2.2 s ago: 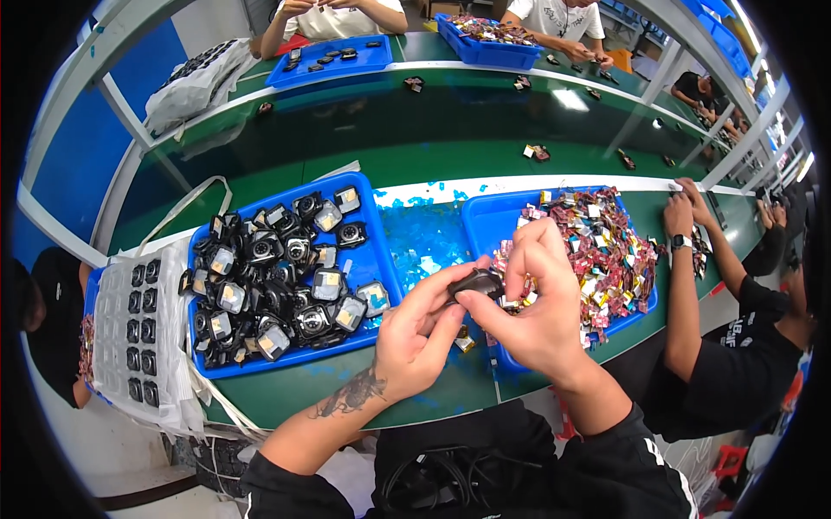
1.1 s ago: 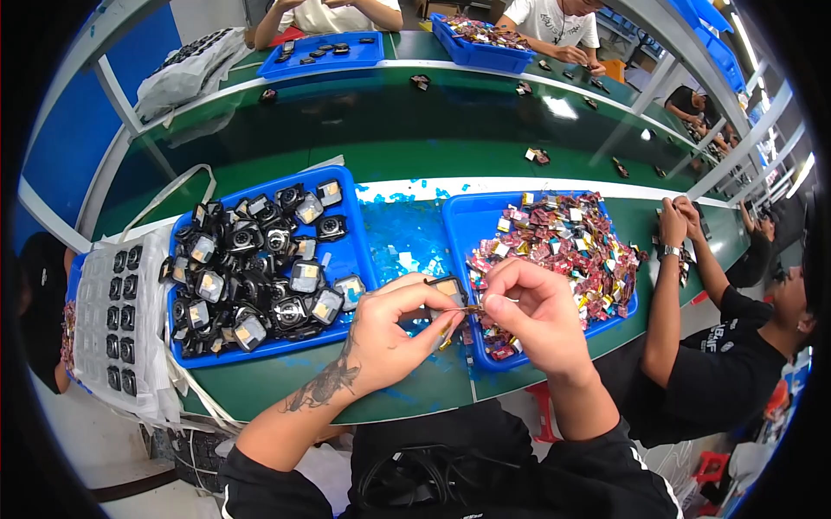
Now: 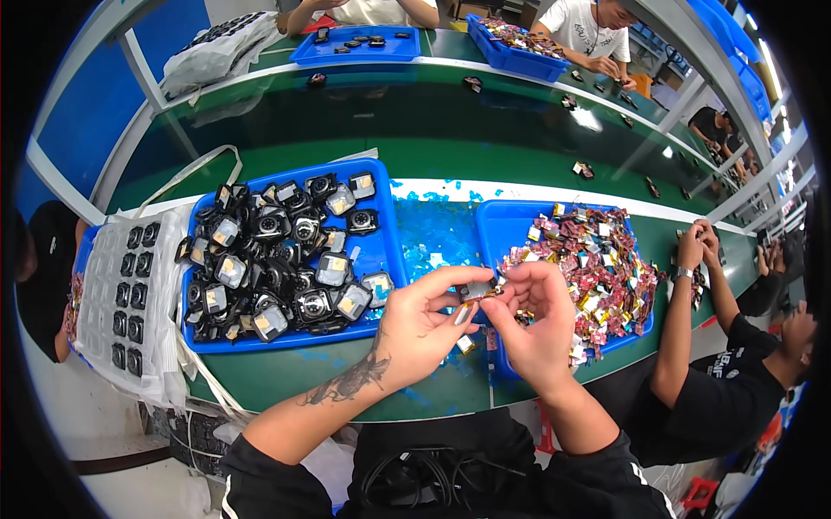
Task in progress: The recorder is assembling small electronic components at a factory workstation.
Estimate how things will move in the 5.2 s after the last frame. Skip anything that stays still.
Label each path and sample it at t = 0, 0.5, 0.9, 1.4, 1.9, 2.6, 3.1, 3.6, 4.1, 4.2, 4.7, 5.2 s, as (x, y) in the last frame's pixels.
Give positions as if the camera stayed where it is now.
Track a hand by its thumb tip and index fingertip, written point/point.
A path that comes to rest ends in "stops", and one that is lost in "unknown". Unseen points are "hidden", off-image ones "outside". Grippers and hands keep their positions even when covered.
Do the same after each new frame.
black smartwatch casing: (478, 287) (475, 267) (470, 166) (495, 159) stops
red circuit board with battery: (475, 298) (465, 277) (463, 160) (490, 155) stops
black smartwatch casing: hidden hidden hidden hidden (354, 224) (400, 262) (434, 267) (433, 268) (435, 283) (436, 281) (426, 269) (428, 247)
red circuit board with battery: hidden hidden hidden hidden hidden (578, 181) (487, 302) (480, 298) (473, 294) (472, 292) (457, 278) (447, 271)
left hand: (475, 312)/(488, 271) (471, 291)/(462, 232) (346, 272)/(328, 236) (337, 265)/(328, 246) (347, 272)/(356, 238) (411, 258)/(411, 241) (470, 297)/(479, 254) (466, 306)/(467, 292) (462, 306)/(465, 293) (462, 304)/(466, 292) (461, 288)/(464, 278) (419, 249)/(419, 218)
right hand: (489, 301)/(511, 276) (476, 286)/(483, 238) (465, 169)/(474, 152) (609, 438)/(618, 427) unknown

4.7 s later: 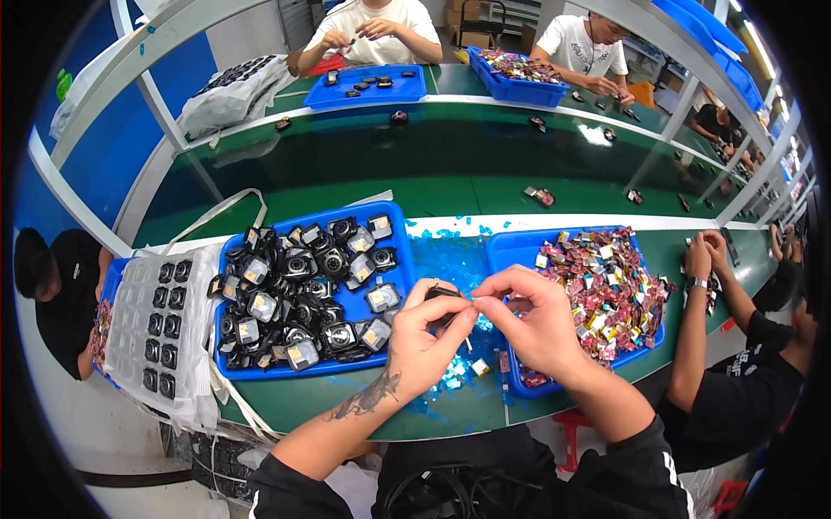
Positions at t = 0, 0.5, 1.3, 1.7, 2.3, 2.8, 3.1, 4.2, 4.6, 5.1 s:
black smartwatch casing: (441, 300) (418, 284) (463, 282) (474, 286) (476, 287) (480, 303) (486, 309) (388, 282) (494, 200) (529, 199)
red circuit board with battery: (470, 306) (422, 306) (463, 306) (472, 309) (483, 312) (496, 330) (506, 326) (394, 297) (485, 200) (524, 198)
black smartwatch casing: hidden hidden hidden hidden hidden hidden hidden hidden (346, 237) (395, 271)
left hand: (474, 315)/(476, 306) (435, 282)/(435, 253) (463, 308)/(472, 267) (466, 313)/(475, 275) (451, 294)/(455, 255) (471, 330)/(488, 303) (475, 334)/(483, 319) (433, 284)/(427, 234) (368, 273)/(357, 253) (400, 273)/(393, 255)
right hand: (481, 304)/(477, 289) (474, 316)/(465, 299) (477, 304)/(479, 292) (479, 304)/(484, 301) (474, 321)/(502, 294) (501, 332)/(497, 322) (503, 323)/(504, 320) (486, 268)/(490, 230) (477, 207)/(493, 190) (542, 252)/(555, 242)

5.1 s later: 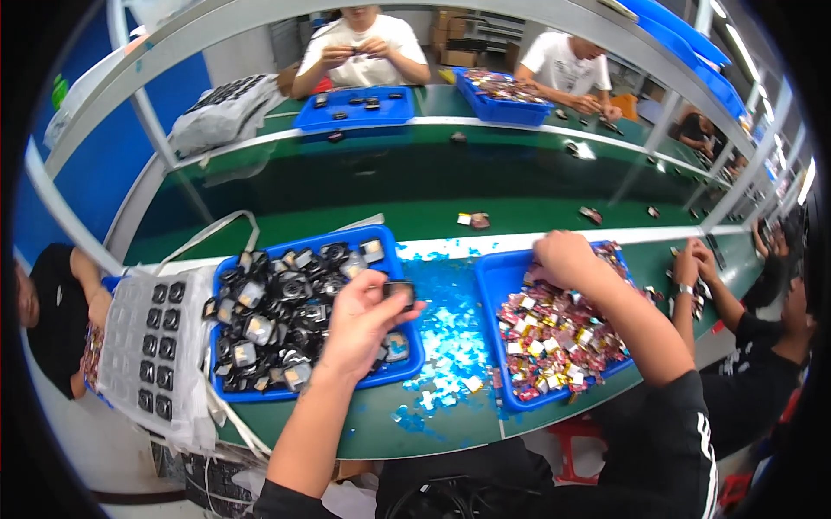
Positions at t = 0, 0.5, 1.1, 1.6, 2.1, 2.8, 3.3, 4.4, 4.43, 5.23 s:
black smartwatch casing: (397, 295) (398, 302) (464, 323) (453, 311) (451, 320) (455, 318) (451, 320) (444, 329) (436, 320) (460, 303)
red circuit board with battery: (535, 270) (550, 257) (507, 333) (516, 324) (492, 332) (492, 341) (485, 344) (483, 340) (477, 334) (465, 332)
left hand: (403, 296)/(395, 279) (429, 309)/(433, 283) (494, 345)/(492, 331) (490, 342)/(483, 324) (486, 344)/(482, 331) (479, 349)/(478, 340) (481, 349)/(478, 341) (475, 347)/(478, 336) (471, 341)/(473, 330) (459, 323)/(460, 282)
right hand: (536, 273)/(549, 263) (553, 252)/(558, 258) (510, 329)/(504, 326) (520, 320)/(517, 317) (503, 330)/(501, 317) (502, 318)/(494, 327) (496, 330)/(495, 332) (494, 312)/(493, 301) (492, 315)/(490, 302) (472, 320)/(471, 307)

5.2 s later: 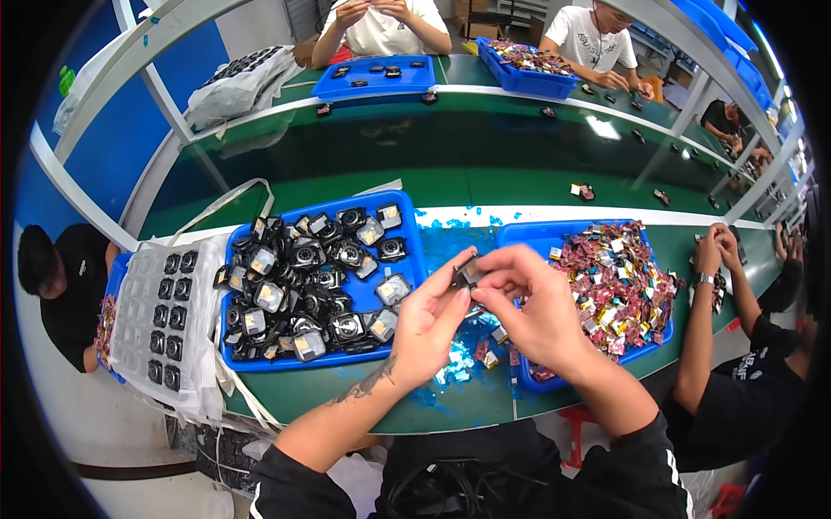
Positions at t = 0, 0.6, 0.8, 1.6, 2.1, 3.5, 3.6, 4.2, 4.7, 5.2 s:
black smartwatch casing: (470, 272) (478, 282) (477, 284) (486, 272) (490, 283) (480, 297) (471, 295) (472, 189) (520, 191) (520, 191)
red circuit board with battery: (475, 304) hidden hidden (498, 296) (505, 308) (474, 302) (465, 301) (466, 184) (516, 188) (516, 188)
black smartwatch casing: hidden hidden hidden hidden hidden hidden hidden (348, 223) (363, 235) (438, 248)
red circuit board with battery: (484, 353) (484, 353) (484, 353) (484, 353) (484, 353) (484, 353) (484, 353) (484, 353) (484, 353) (497, 330)
left hand: (469, 293)/(471, 250) (477, 303)/(480, 258) (481, 306)/(485, 260) (461, 285)/(464, 246) (472, 314)/(488, 286) (486, 316)/(492, 271) (483, 309)/(484, 258) (354, 262)/(362, 232) (365, 249)/(355, 244) (441, 263)/(446, 257)
right hand: (483, 290)/(481, 277) (488, 293)/(494, 284) (491, 293)/(497, 288) (503, 308)/(510, 277) (509, 316)/(503, 304) (501, 302)/(515, 271) (498, 302)/(510, 266) (483, 191)/(486, 170) (485, 283)/(493, 269) (505, 321)/(500, 298)

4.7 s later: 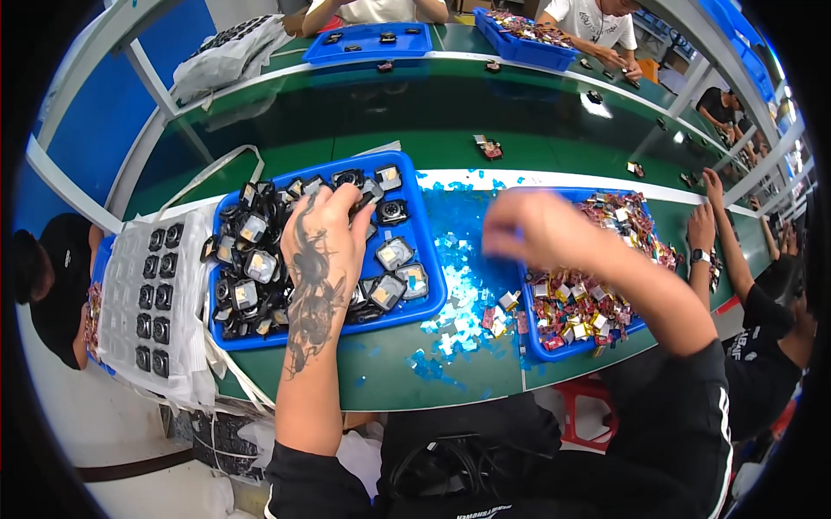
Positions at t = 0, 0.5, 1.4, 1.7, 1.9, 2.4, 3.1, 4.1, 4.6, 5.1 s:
black smartwatch casing: (367, 193) (453, 206) (504, 253) (488, 237) (481, 220) (485, 228) (499, 234) (503, 294) (546, 277) (581, 262)
red circuit board with battery: (492, 319) (512, 297) (510, 271) (492, 269) (492, 248) (495, 248) (501, 253) (640, 215) (652, 241) (651, 245)
left hand: (369, 208)/(359, 203) (456, 223)/(460, 217) (495, 276)/(502, 267) (486, 260)/(480, 253) (490, 260)/(488, 245) (486, 261)/(488, 244) (493, 263)/(500, 260) (524, 269)/(536, 272) (616, 280)/(609, 268) (608, 261)/(605, 267)
right hand: (497, 247)/(504, 233) (520, 287)/(515, 263) (513, 228)/(512, 225) (509, 251)/(516, 230) (497, 253)/(502, 237) (500, 244)/(512, 241) (512, 253)/(512, 232) (659, 200)/(650, 203) (671, 225)/(663, 226) (670, 233)/(663, 231)

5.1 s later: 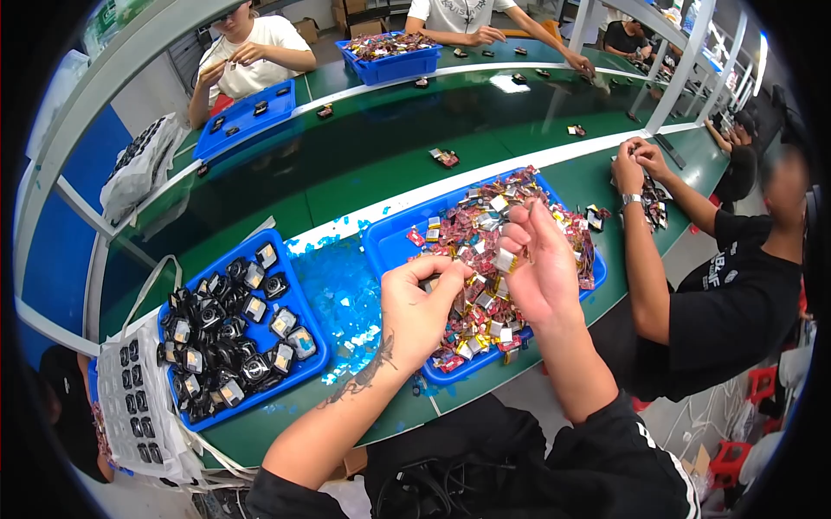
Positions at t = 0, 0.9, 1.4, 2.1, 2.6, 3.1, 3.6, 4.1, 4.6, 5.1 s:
black smartwatch casing: (430, 282) (409, 284) (358, 305) (356, 310) (360, 315) (346, 312) (364, 333) (364, 316) (370, 320) (347, 182)
red circuit board with battery: (519, 227) (431, 317) (370, 342) (362, 347) (368, 351) (373, 338) (384, 342) (378, 331) (377, 333) (344, 189)
left hand: (465, 268)/(470, 273) (402, 300)/(399, 259) (358, 333)/(349, 289) (358, 341)/(350, 300) (356, 343)/(350, 308) (352, 340)/(357, 313) (374, 352)/(376, 345) (372, 345)/(370, 311) (370, 341)/(361, 301) (284, 321)/(271, 312)
right hand: (541, 202)/(530, 204) (432, 305)/(428, 293) (370, 331)/(359, 315) (365, 327)/(363, 320) (368, 328)/(389, 318) (386, 344)/(382, 327) (391, 343)/(397, 336) (385, 332)/(396, 313) (381, 336)/(385, 294) (348, 194)/(348, 170)

